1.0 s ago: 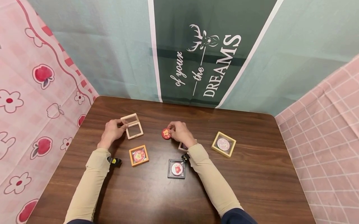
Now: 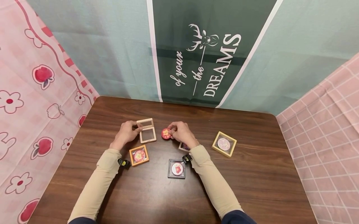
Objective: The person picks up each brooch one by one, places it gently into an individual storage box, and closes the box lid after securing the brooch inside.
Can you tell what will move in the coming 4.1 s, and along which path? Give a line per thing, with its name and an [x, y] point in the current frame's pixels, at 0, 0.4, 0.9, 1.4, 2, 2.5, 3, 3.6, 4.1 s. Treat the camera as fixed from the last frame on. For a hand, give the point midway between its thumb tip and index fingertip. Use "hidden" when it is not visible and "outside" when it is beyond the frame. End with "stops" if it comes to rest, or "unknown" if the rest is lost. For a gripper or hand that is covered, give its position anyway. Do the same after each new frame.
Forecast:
beige hinged display box: [147, 132] [149, 134] [152, 135] [156, 137] stops
round red brooch with yellow flower: [167, 134] [166, 134] [163, 135] [162, 136] [159, 140] stops
left hand: [143, 129] [146, 130] [149, 132] [151, 134] [152, 137] stops
right hand: [172, 132] [171, 132] [168, 133] [167, 133] [165, 137] [164, 139] [164, 140] [160, 141] [159, 142]

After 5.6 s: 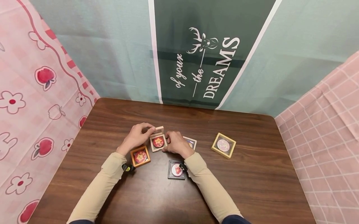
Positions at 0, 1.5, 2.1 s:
left hand: [157, 130] [161, 150] [161, 152]

